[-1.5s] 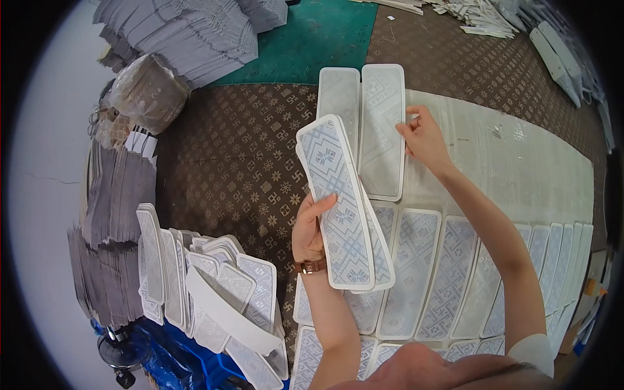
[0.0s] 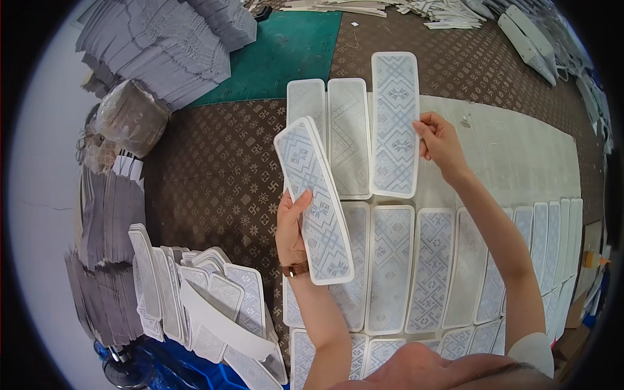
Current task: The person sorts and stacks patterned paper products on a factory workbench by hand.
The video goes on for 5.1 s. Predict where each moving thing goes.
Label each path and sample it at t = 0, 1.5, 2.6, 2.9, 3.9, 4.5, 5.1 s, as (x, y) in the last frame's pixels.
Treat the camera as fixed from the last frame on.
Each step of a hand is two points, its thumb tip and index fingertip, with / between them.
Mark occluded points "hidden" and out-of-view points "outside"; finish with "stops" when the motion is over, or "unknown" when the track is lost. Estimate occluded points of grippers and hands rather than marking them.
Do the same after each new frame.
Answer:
blue patterned paper sheet: (395, 125) (390, 137) stops
blue patterned paper sheet: (314, 200) (359, 192) (432, 143) (430, 143) stops
blue patterned paper sheet: hidden hidden (456, 126) (457, 134) (466, 145) stops
left hand: (309, 192)/(309, 176) (358, 188)/(355, 169) (430, 168)/(425, 139) (433, 171)/(433, 146) (469, 171)/(469, 145) (469, 174)/(471, 150) (457, 176)/(460, 151)
right hand: (413, 125)/(409, 128) (402, 157)/(397, 156) (451, 151)/(448, 144) (454, 148)/(451, 143) (475, 150)/(479, 134) (474, 150)/(484, 128) (476, 167)/(475, 148)

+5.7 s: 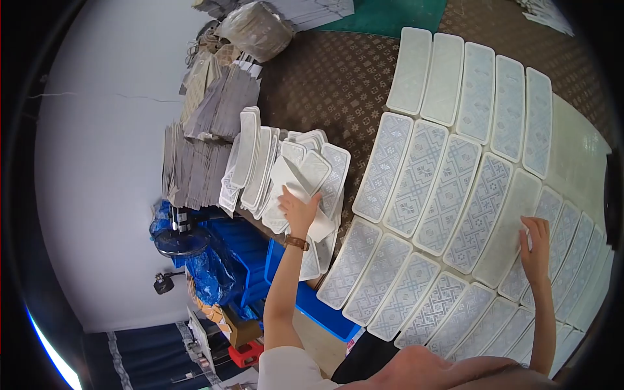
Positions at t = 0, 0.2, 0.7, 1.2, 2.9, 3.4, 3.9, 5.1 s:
silver lattice paper sheet: hidden hidden (303, 187) (279, 143) (560, 138) (563, 141) (565, 141) (571, 143)
blue patterned paper sheet: hidden hidden hidden (344, 227) (514, 263) (514, 263) (514, 263) (586, 159)
pale white patterned paper sheet: hidden hidden hidden (304, 108) (508, 142) (504, 146) (513, 141) (517, 146)
left hand: (312, 196)/(283, 185) (296, 203)/(274, 186) (302, 203)/(280, 181) (293, 165)/(286, 152) (491, 175)/(489, 167) (486, 179)/(485, 173) (496, 175)/(495, 168) (504, 169)/(501, 158)
right hand: (526, 232)/(526, 220) (517, 237)/(515, 226) (505, 252)/(502, 245) (487, 246)/(486, 235) (569, 159)/(571, 154) (566, 164)/(574, 150) (568, 168)/(573, 154) (590, 162)/(595, 155)

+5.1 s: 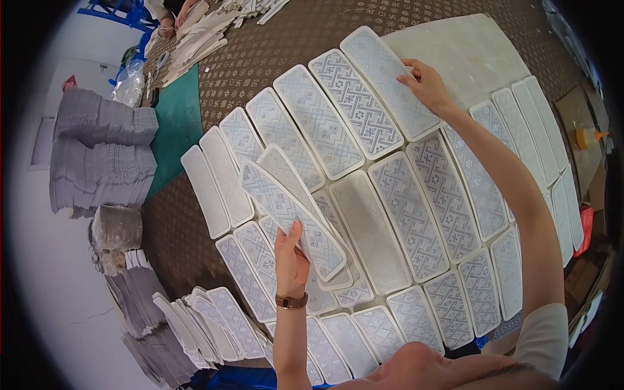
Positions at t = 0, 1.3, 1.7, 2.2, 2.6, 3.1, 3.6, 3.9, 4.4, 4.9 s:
silvery patterned paper sheet: (293, 219) (366, 208) (455, 107) (420, 63) (415, 58) (416, 60) (421, 67) (420, 65) (421, 60) (421, 53)
blue patterned paper sheet: hidden hidden (386, 177) (419, 150) (433, 124) (432, 123) (433, 121) (435, 120) (453, 88) (456, 56)
pale white patterned paper sheet: (295, 185) (380, 178) (394, 147) (419, 118) (434, 94) (430, 90) (432, 91) (434, 87) (463, 60) (470, 43)
left hand: (295, 224)/(294, 210) (378, 223)/(367, 203) (395, 183)/(379, 169) (426, 148)/(418, 133) (438, 128)/(430, 118) (438, 127)/(431, 117) (439, 125)/(432, 116) (440, 124)/(432, 115) (462, 104)/(445, 90) (454, 55)/(436, 39)
right hand: (400, 77)/(401, 62) (407, 228)/(407, 230) (468, 95)/(466, 97) (427, 49)/(425, 48) (426, 54)/(423, 50) (427, 54)/(425, 51) (427, 55)/(421, 47) (429, 55)/(425, 49) (481, 92)/(470, 94) (473, 57)/(468, 58)

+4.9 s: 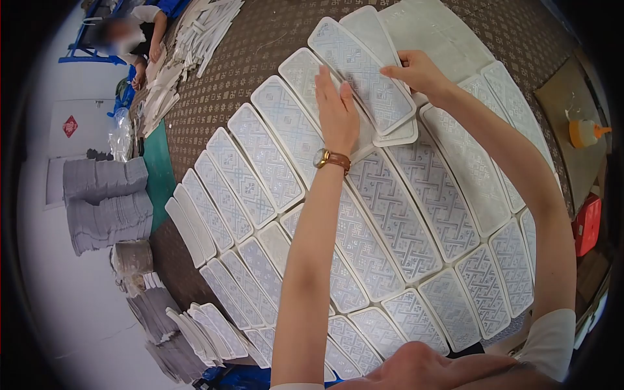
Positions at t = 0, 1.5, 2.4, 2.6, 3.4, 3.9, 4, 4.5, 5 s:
pale white patterned paper sheet: (378, 51) (377, 50) (398, 65) (398, 65) (398, 63) (400, 64) (399, 63) (392, 53) (390, 53)
left hand: (345, 83)/(325, 66) (382, 95)/(361, 66) (386, 100)/(363, 68) (386, 100)/(362, 69) (390, 104)/(365, 70) (396, 112)/(373, 74) (405, 125)/(388, 78) (390, 106)/(360, 66) (389, 105)/(361, 66)
right hand: (382, 70)/(382, 70) (381, 72)/(379, 68) (395, 68)/(395, 60) (395, 80)/(391, 56) (399, 77)/(394, 52) (398, 76)/(395, 55) (398, 74)/(396, 53) (396, 80)/(391, 55) (393, 83)/(390, 61)

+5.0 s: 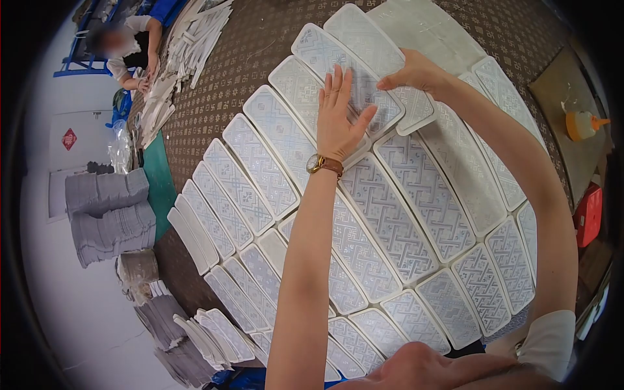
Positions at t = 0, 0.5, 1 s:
left hand: (377, 110)/(348, 72) (383, 115)/(356, 74) (385, 116)/(363, 77)

